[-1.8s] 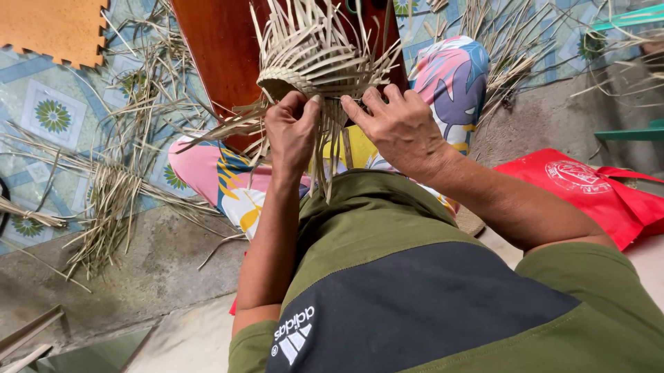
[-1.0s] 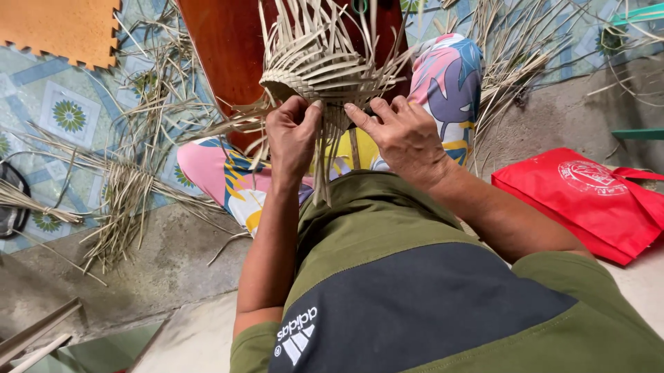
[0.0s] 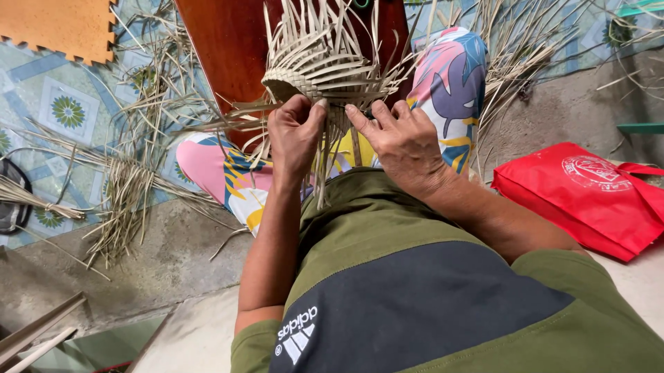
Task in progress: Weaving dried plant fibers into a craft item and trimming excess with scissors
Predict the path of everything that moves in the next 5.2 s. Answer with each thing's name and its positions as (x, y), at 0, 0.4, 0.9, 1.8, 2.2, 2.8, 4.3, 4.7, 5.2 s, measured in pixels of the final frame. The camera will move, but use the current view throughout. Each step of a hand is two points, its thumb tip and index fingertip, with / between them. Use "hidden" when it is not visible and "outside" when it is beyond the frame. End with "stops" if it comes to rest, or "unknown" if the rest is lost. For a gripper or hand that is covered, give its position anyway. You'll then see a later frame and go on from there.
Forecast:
left hand: (325, 103)/(323, 120) (316, 102)/(312, 114) (313, 112)/(318, 111) (317, 124)/(326, 120) (296, 124)/(305, 115) (275, 110)/(280, 91) (289, 106)/(298, 102) (312, 122)/(316, 117) (303, 125)/(303, 122)
right hand: (379, 116)/(346, 103) (365, 115)/(340, 104) (371, 110)/(340, 101) (357, 111)/(331, 107) (346, 107)/(324, 94) (357, 108)/(329, 98) (343, 105)/(327, 103) (344, 106)/(326, 101) (346, 113)/(326, 105)

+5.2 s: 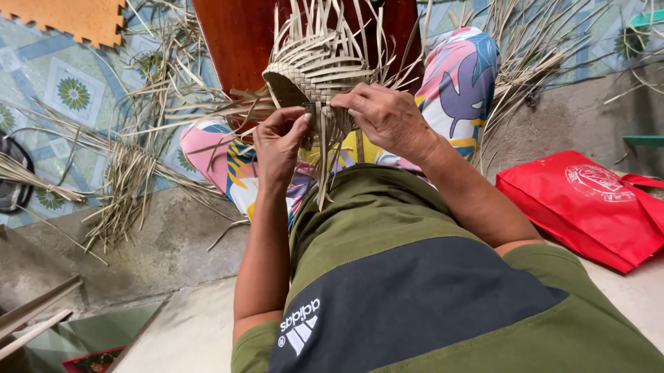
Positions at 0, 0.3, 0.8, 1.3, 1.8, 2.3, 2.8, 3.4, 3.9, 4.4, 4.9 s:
woven straw craft piece with loose strands: (315, 76) (315, 74) (311, 75) (310, 74) (314, 73) (309, 76) (312, 81) (308, 80) (304, 74) stops
left hand: (309, 116)/(308, 114) (309, 113)/(308, 111) (304, 116)/(305, 114) (303, 112)/(304, 110) (316, 100)/(312, 104) (306, 101)/(302, 110) (313, 105)/(308, 111) (300, 102)/(293, 111) (301, 93)/(298, 103) (301, 84)/(302, 96) (297, 90)/(301, 92)
right hand: (352, 106)/(332, 97) (353, 107)/(332, 98) (349, 106)/(328, 97) (349, 106)/(327, 97) (348, 106)/(327, 96) (358, 108)/(337, 98) (374, 114)/(353, 105) (416, 93)/(402, 84) (421, 94)/(406, 84) (398, 96)/(383, 84) (412, 90)/(397, 81)

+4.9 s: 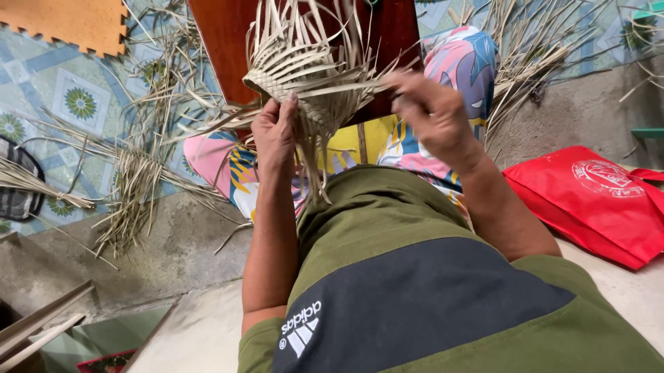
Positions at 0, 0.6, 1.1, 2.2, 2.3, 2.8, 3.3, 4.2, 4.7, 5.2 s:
woven straw craft piece with loose strands: (299, 79) (297, 80) (302, 73) (294, 77) (295, 81) (299, 81) (303, 81) (297, 74) (291, 84) (289, 88)
left hand: (293, 95)/(298, 97) (298, 99)/(301, 107) (303, 99)/(302, 114) (294, 118)/(304, 111) (295, 118)/(304, 112) (297, 122)/(309, 120) (301, 120)/(307, 126) (292, 174)/(296, 189) (283, 118)/(290, 116) (283, 131)/(283, 129)
right hand: (407, 94)/(391, 85) (358, 101)/(332, 94) (351, 104)/(330, 99) (334, 113)/(318, 109) (335, 112)/(317, 108) (345, 109)/(333, 109) (357, 102)/(322, 106) (327, 100)/(316, 90) (320, 118)/(307, 115) (322, 125)/(312, 125)

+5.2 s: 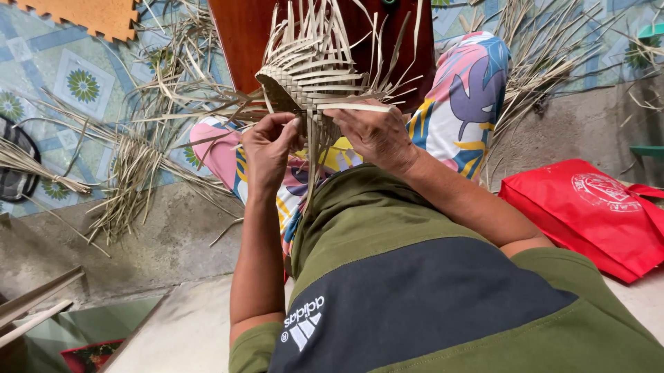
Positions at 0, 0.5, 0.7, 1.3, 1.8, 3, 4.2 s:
woven straw craft piece with loose strands: (309, 80) (309, 79) (308, 79) (307, 78) (307, 79) (307, 70) (327, 65)
left hand: (299, 123)/(299, 120) (299, 120)/(299, 114) (299, 117)/(298, 112) (310, 101)/(307, 113) (306, 105)/(301, 115) (314, 95)/(313, 90) (325, 91)/(321, 88)
right hand: (340, 118)/(329, 118) (345, 116)/(332, 111) (345, 115)/(331, 111) (336, 108)/(316, 100) (363, 115)/(340, 106) (407, 103)/(392, 90) (375, 110)/(354, 99)

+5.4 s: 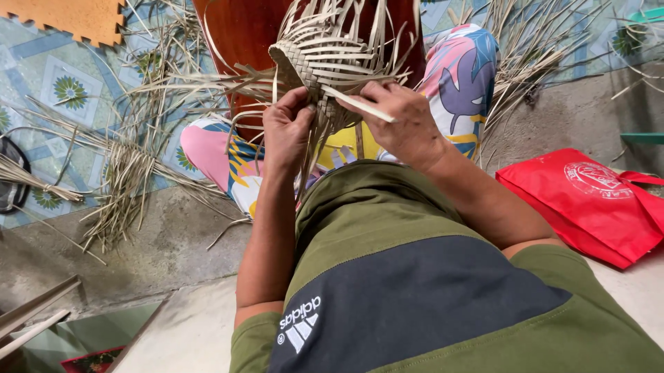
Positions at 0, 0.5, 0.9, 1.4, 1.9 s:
left hand: (316, 107)/(319, 88) (312, 107)/(316, 95) (310, 109)/(313, 101) (313, 89)/(312, 106) (292, 104)/(297, 88)
right hand: (358, 101)/(345, 99) (349, 102)/(328, 92) (351, 97)/(342, 93) (353, 96)/(338, 91) (346, 96)/(339, 84)

